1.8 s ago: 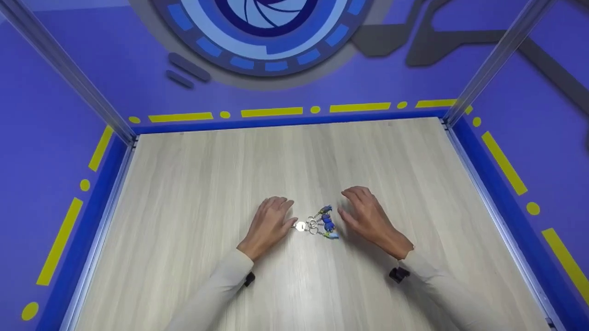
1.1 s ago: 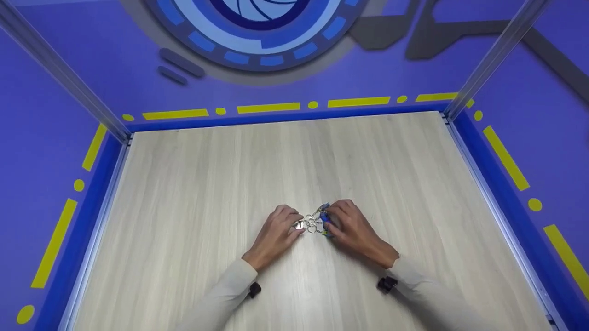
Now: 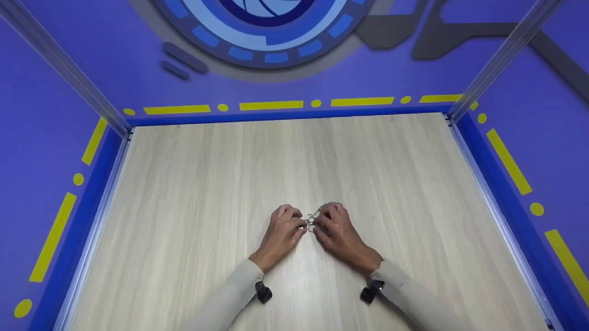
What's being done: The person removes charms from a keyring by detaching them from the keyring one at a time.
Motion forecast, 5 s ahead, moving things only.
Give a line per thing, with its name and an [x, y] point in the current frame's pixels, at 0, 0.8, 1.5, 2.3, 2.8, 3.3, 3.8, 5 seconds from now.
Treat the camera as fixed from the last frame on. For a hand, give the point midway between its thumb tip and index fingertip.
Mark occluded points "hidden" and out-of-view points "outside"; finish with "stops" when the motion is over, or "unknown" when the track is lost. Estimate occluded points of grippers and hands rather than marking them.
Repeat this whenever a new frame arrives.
left hand: [310, 229] [311, 232] [312, 225] [316, 220] [318, 212] [320, 209] [318, 208] [319, 213]
right hand: [319, 229] [323, 226] [324, 219] [322, 216] [323, 210] stops

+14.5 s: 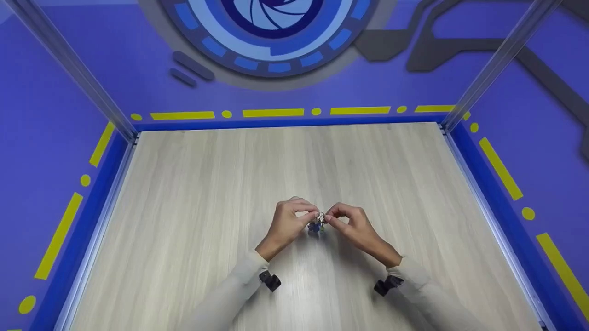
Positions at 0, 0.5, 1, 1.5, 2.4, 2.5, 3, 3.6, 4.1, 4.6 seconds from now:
light blue and green charm: [323, 226] [324, 229] [338, 229] [344, 224] [336, 220] stops
right hand: [329, 221] [330, 224] [346, 224] [350, 217] [339, 205] [338, 205] [338, 205] [330, 210] [320, 218] [320, 218]

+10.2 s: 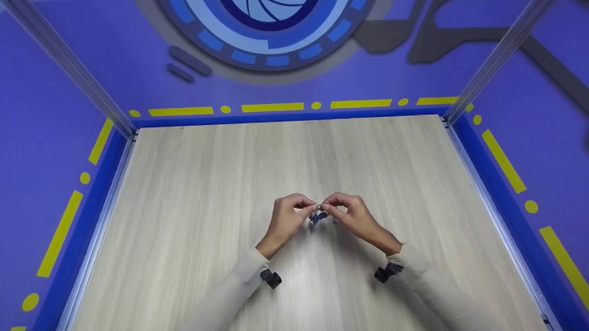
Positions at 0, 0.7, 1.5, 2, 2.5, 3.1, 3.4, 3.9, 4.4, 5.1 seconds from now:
left hand: [321, 209] [320, 211] [320, 214] [320, 216] [325, 217] [322, 217] [322, 219] [319, 221] [320, 218] [323, 217]

